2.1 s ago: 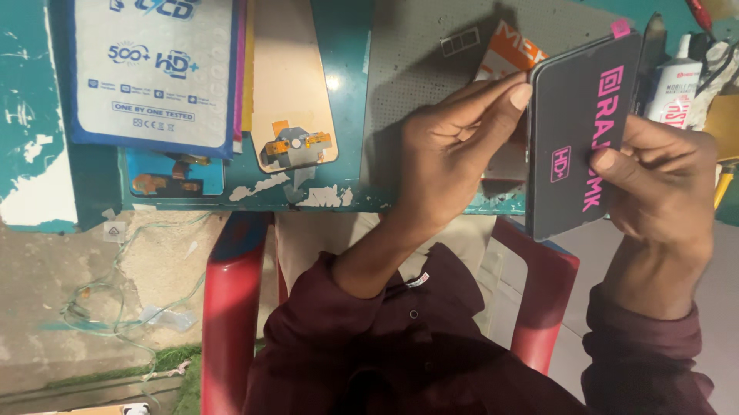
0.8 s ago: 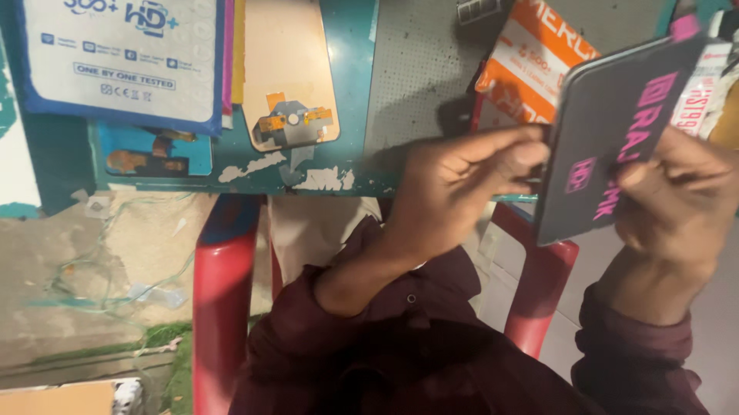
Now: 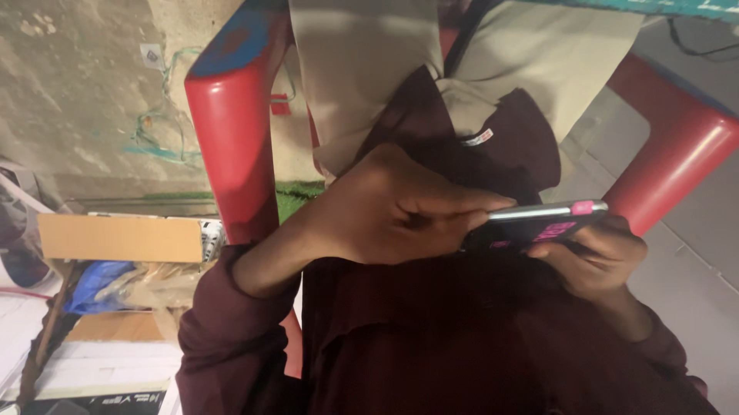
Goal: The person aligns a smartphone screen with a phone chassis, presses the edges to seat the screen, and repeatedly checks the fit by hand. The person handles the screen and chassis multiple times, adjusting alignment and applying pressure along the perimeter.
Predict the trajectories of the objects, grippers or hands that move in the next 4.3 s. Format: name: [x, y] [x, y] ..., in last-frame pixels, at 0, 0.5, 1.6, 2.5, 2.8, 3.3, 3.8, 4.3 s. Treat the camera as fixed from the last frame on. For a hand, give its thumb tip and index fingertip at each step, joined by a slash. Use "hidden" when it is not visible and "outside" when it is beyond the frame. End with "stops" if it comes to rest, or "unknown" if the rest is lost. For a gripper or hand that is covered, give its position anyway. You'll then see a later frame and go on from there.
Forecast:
black phone screen with pink lettering: [533, 228] [539, 235] [535, 261] [522, 221] [509, 222] [517, 214] [507, 220] [517, 219]
silver phone chassis: [537, 217] [540, 225] [534, 256] [526, 211] [513, 216] [521, 209] [510, 215] [520, 214]
left hand: [469, 226]/[498, 203] [467, 241]/[498, 210] [466, 252]/[482, 254] [518, 186]/[531, 180] [501, 166]/[508, 166] [499, 167]/[506, 166] [503, 176]/[511, 174] [518, 187]/[530, 180]
right hand: [528, 247]/[542, 233] [530, 258]/[543, 235] [531, 273]/[552, 226] [535, 251]/[543, 218] [539, 222]/[532, 191] [547, 220]/[561, 198] [542, 232]/[543, 206] [554, 213]/[562, 206]

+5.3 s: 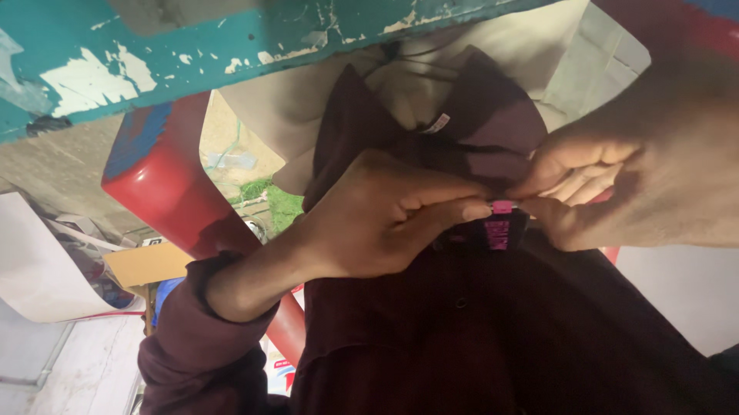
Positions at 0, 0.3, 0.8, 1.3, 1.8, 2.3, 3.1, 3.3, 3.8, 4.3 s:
black phone screen with pink lettering: [485, 231] [487, 231] [481, 233] [473, 234] [455, 242] [473, 234] [459, 238] [461, 235] [473, 212] [484, 200]
silver phone chassis: [490, 219] [494, 218] [483, 215] [470, 220] [454, 226] [473, 222] [459, 228] [461, 226] [471, 204] [483, 193]
left hand: [482, 214]/[491, 206] [490, 210]/[486, 204] [459, 212]/[491, 202] [454, 204]/[486, 205] [420, 224]/[451, 206] [417, 222]/[372, 224] [400, 226]/[380, 226] [396, 226]/[407, 227] [390, 206]/[453, 168] [415, 181]/[442, 149]
right hand: [524, 204]/[520, 199] [549, 208]/[556, 194] [533, 215]/[545, 194] [495, 184]/[532, 181] [503, 219]/[450, 191] [505, 229]/[483, 192] [474, 224]/[458, 179] [475, 223]/[458, 174] [503, 208]/[490, 163] [513, 202]/[503, 168]

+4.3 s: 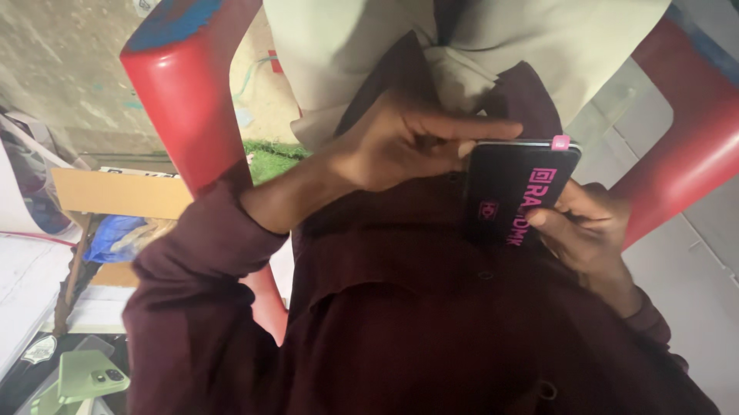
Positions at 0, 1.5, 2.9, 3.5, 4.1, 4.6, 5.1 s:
black phone screen with pink lettering: [516, 196] [524, 135] [544, 137] [573, 135] [581, 151] [632, 132] [636, 141]
silver phone chassis: [517, 189] [520, 127] [539, 119] [567, 116] [569, 117] [625, 73] [631, 82]
left hand: [464, 162]/[509, 132] [476, 137]/[497, 67] [473, 124]/[480, 49] [482, 143]/[507, 48] [483, 142]/[399, 59] [504, 122]/[443, 13] [513, 131]/[465, 20]
right hand: [533, 209]/[530, 177] [468, 184]/[581, 86] [481, 166]/[603, 111] [504, 178]/[668, 116] [509, 190]/[612, 122] [549, 185]/[664, 145] [564, 188]/outside

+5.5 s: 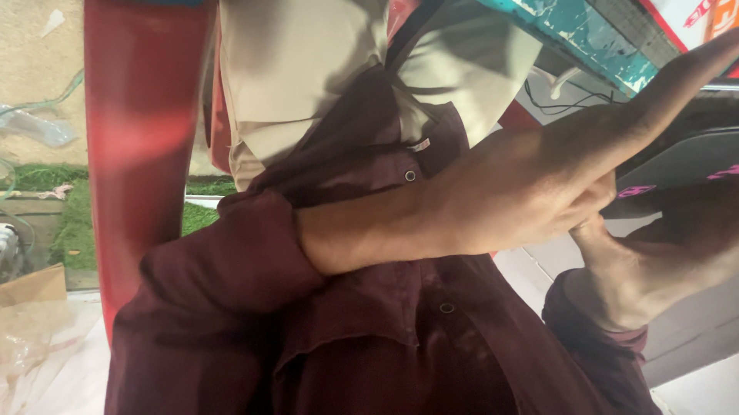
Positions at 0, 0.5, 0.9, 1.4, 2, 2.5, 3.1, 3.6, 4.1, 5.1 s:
black phone screen with pink lettering: [679, 173] [688, 165] [700, 162] [694, 167] outside outside outside outside outside outside
silver phone chassis: [677, 136] [681, 139] [692, 143] [691, 151] [734, 124] outside outside outside outside outside
left hand: [584, 174]/[661, 93] [586, 181]/[656, 103] [594, 188]/[658, 110] [584, 186]/[660, 118] [650, 151]/[706, 95] outside outside outside outside outside
right hand: [579, 205]/[696, 184] [579, 200]/[673, 177] [593, 199]/[678, 146] [618, 198]/[676, 136] [624, 189]/outside [639, 47]/outside unknown

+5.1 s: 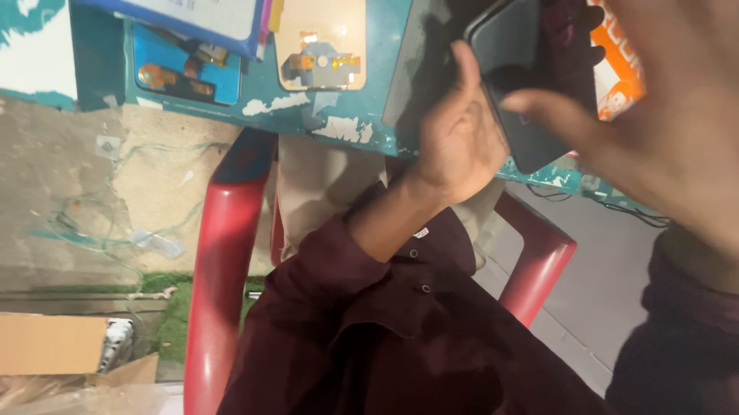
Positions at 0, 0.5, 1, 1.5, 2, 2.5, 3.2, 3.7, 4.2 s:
black phone screen with pink lettering: [536, 81] [489, 160] [450, 245] [423, 290] [433, 299] [429, 298] [438, 249] [437, 262] [427, 276]
silver phone chassis: [531, 81] [493, 159] [453, 243] [426, 286] [426, 296] [432, 293] [444, 246] [443, 257] [432, 272]
left hand: [458, 51]/[543, 63] [409, 112]/[505, 117] [384, 208]/[453, 207] [385, 254]/[439, 266] [375, 260]/[437, 283] [359, 258]/[412, 273] [384, 202]/[450, 210] [384, 210]/[459, 219] [374, 228]/[448, 240]
right hand: [537, 109]/[591, 9] [556, 190]/[560, 174] [493, 260]/[498, 250] [455, 303]/[455, 294] [474, 302]/[477, 279] [478, 302]/[484, 277] [483, 331]/[485, 309] [476, 332]/[479, 307] [463, 330]/[465, 317]

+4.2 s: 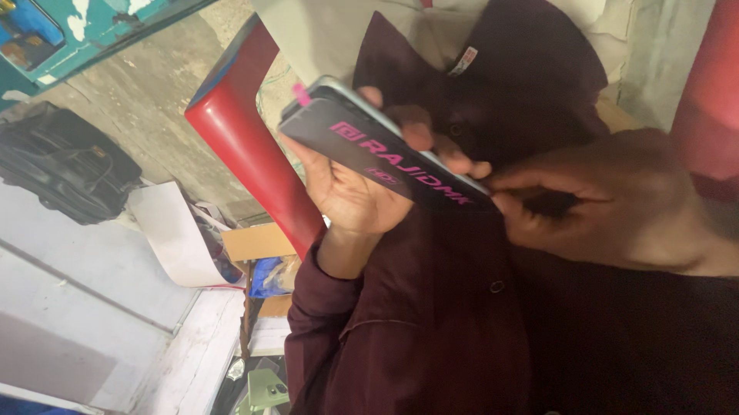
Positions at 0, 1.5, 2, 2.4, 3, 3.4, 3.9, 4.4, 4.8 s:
black phone screen with pink lettering: [387, 159] [413, 165] [412, 82] outside hidden hidden hidden outside hidden
silver phone chassis: [396, 148] [419, 156] [408, 79] outside outside outside outside outside outside
left hand: [281, 130]/[375, 96] [318, 139]/[420, 119] [265, 123]/outside [89, 36]/outside unknown
right hand: [501, 205]/[500, 186] [497, 201]/[522, 194] [449, 187]/[500, 37] unknown

